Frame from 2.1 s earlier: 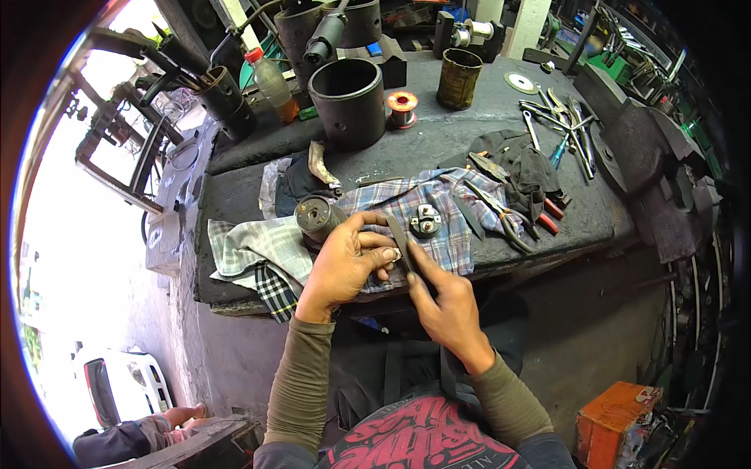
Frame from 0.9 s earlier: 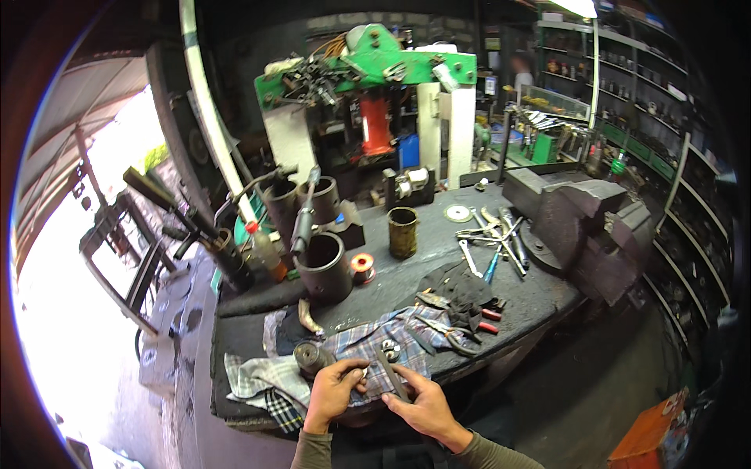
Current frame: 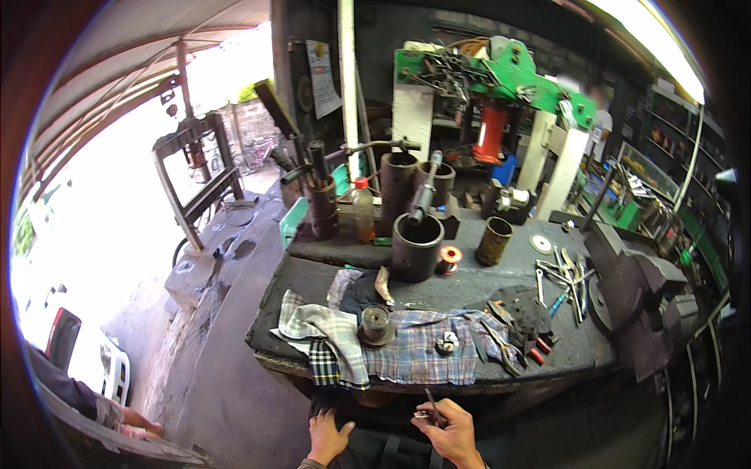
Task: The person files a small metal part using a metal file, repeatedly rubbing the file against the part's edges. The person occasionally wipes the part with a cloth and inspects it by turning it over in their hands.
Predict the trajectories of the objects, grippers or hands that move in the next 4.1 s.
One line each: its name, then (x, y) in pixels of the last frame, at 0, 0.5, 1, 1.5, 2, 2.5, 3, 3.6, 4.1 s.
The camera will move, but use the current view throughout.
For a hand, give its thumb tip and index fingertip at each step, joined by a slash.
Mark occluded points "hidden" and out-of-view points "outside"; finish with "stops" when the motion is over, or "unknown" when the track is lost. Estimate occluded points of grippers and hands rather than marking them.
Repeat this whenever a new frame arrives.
flat metal file: (433, 407) (455, 405) (436, 404) (433, 403) (470, 398) (476, 396) hidden hidden hidden
small metal contact part: (420, 415) (436, 412) (422, 410) (420, 411) (446, 407) (451, 407) hidden hidden hidden
pale green checked cloth: (323, 340) (323, 340) (323, 340) (323, 340) (323, 340) (308, 325) (412, 399) (424, 406) (424, 407)
left hand: (354, 423)/(334, 405) (344, 412)/(315, 400) (339, 413)/(322, 402) (337, 406)/(331, 400) (374, 401)/(373, 401) (335, 328)/(329, 329) (424, 416)/(414, 396) (431, 422)/(427, 407) (428, 422)/(422, 417)
right hand: (412, 421)/(419, 407) (426, 418)/(431, 405) (413, 415)/(418, 404) (413, 418)/(417, 403) (436, 412)/(443, 398) (443, 412)/(445, 400) (428, 414)/(422, 389) (439, 424)/(438, 415) (428, 431)/(429, 425)

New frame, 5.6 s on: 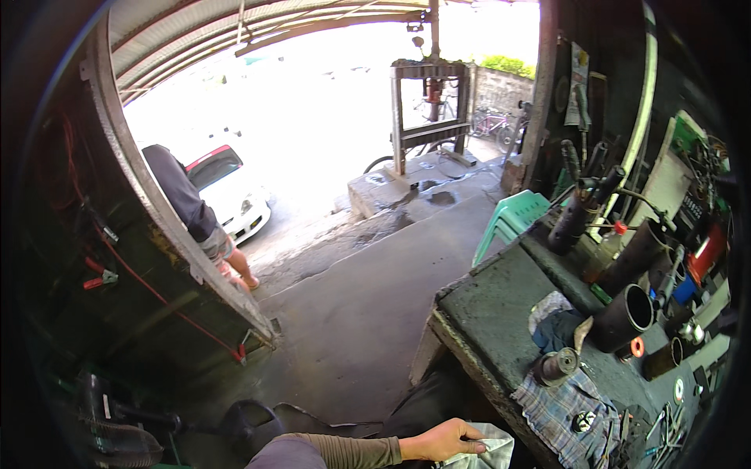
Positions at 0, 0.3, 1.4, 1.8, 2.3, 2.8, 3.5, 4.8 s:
pale green checked cloth: (483, 449) (499, 456) (499, 458) (508, 453) (516, 451) (519, 456) (510, 456) (507, 381)
left hand: (484, 451)/(486, 447) (486, 467)/(493, 462) (492, 459)/(505, 445) (492, 465)/(506, 451) (500, 465)/(509, 457) (505, 468)/(514, 460) (499, 467)/(512, 450) (502, 340)/(501, 357)
right hand: outside outside (510, 467)/(512, 464) outside/(503, 468) outside outside outside outside

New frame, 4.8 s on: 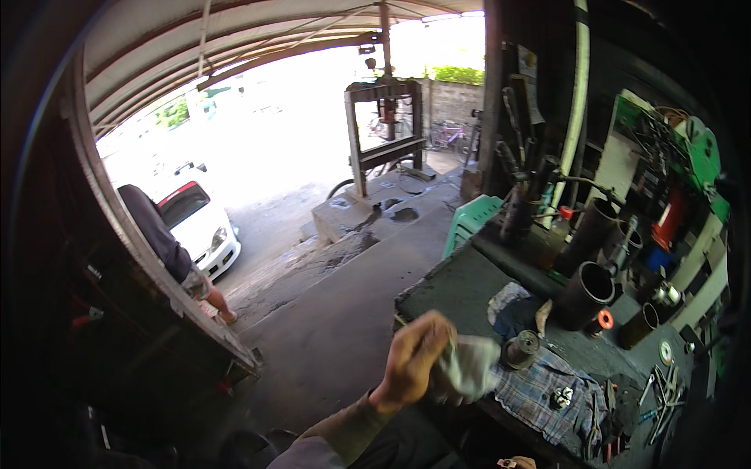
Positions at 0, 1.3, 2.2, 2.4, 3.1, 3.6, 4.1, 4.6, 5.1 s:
flat metal file: hidden (557, 453) (533, 431) (533, 446) (535, 431) (536, 424) (540, 409) (533, 426) (539, 410)
small metal contact part: (509, 464) (526, 400) (527, 410) (529, 410) stops
pale green checked cloth: (466, 367) (467, 307) stops
left hand: (449, 328)/(453, 344) (526, 408)/(534, 393) (525, 416)/(537, 403) (526, 413)/(534, 402) (530, 418)/(532, 412) stops
right hand: (501, 468)/(506, 461) (539, 464)/(571, 441) (519, 445)/(540, 426) (543, 444)/(538, 422) (523, 446)/(545, 426) (522, 443)/(544, 419) (524, 436)/(546, 411) (515, 450)/(540, 425) (520, 441)/(543, 417)

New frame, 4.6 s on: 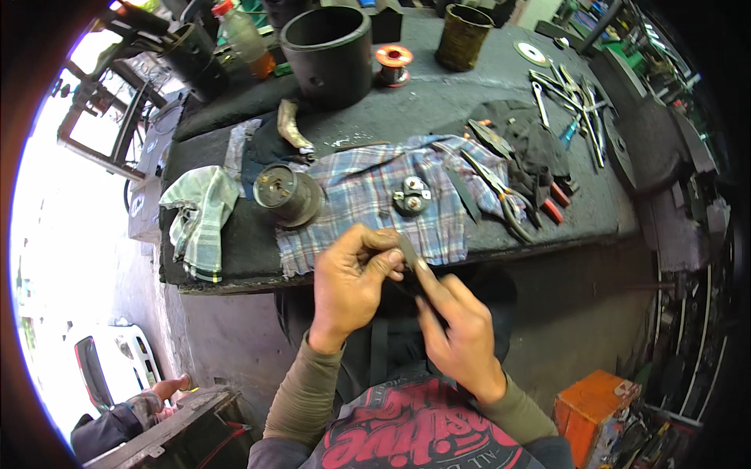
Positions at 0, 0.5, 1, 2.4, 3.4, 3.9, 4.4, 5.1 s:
flat metal file: (412, 260) (398, 236) (407, 249) (406, 250) (408, 258) (398, 233) (412, 254) (429, 280)
right hand: (420, 303)/(417, 256) (413, 288)/(412, 243) (417, 295)/(414, 249) (417, 294)/(416, 249) (421, 298)/(415, 253) (416, 286)/(411, 239) (425, 295)/(419, 251) (440, 314)/(437, 275)

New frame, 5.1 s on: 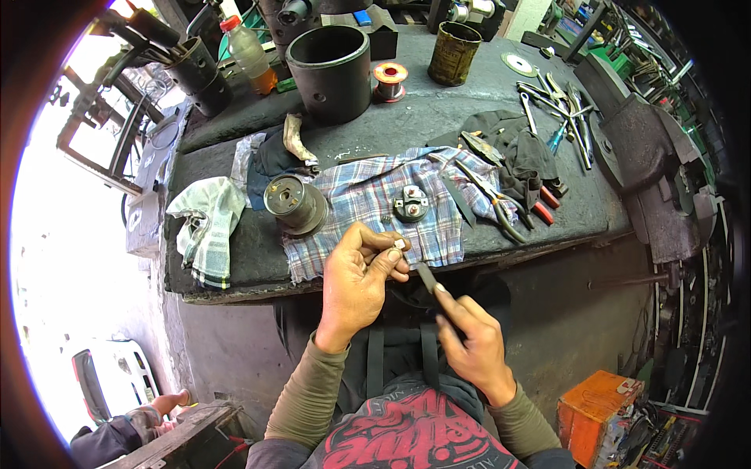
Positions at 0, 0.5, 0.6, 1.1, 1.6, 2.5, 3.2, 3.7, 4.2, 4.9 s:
flat metal file: (429, 281) (409, 237) (439, 242) (402, 230) (413, 257) (403, 235) (425, 259) (414, 261) (394, 223) (397, 218)
right hand: (441, 314)/(437, 276) (425, 284)/(422, 241) (443, 284)/(445, 242) (414, 278)/(412, 234) (422, 295)/(419, 252) (419, 287)/(415, 244) (435, 305)/(435, 263) (423, 300)/(419, 255) (412, 277)/(408, 233) (413, 269)/(408, 225)

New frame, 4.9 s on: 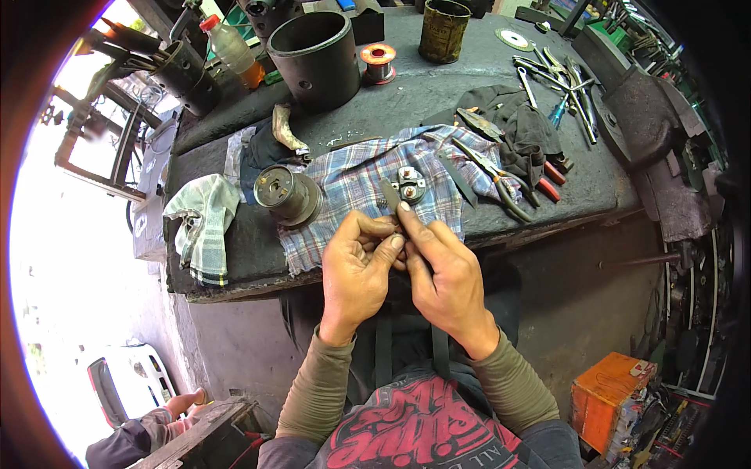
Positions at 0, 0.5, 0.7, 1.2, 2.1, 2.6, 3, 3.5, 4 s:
flat metal file: (394, 204) (413, 243) (395, 213) (413, 243) (408, 239) (445, 263) (396, 213) (458, 249) (452, 277)
small metal contact part: (398, 232) (404, 238) (398, 234) (401, 236) (398, 236) (401, 231) (400, 234) (392, 235) (411, 287)
left hand: (398, 240)/(389, 235) (402, 240)/(392, 236) (399, 239)/(390, 234) (401, 238)/(391, 235) (398, 239)/(391, 235) (399, 236)/(392, 234) (398, 238)/(392, 234) (394, 240)/(386, 218) (408, 288)/(393, 250)
right hand: (415, 257)/(407, 211) (426, 282)/(417, 238) (420, 269)/(410, 224) (426, 278)/(417, 234) (425, 280)/(416, 234) (452, 302)/(446, 263) (418, 265)/(408, 219) (444, 278)/(453, 232) (426, 296)/(423, 277)

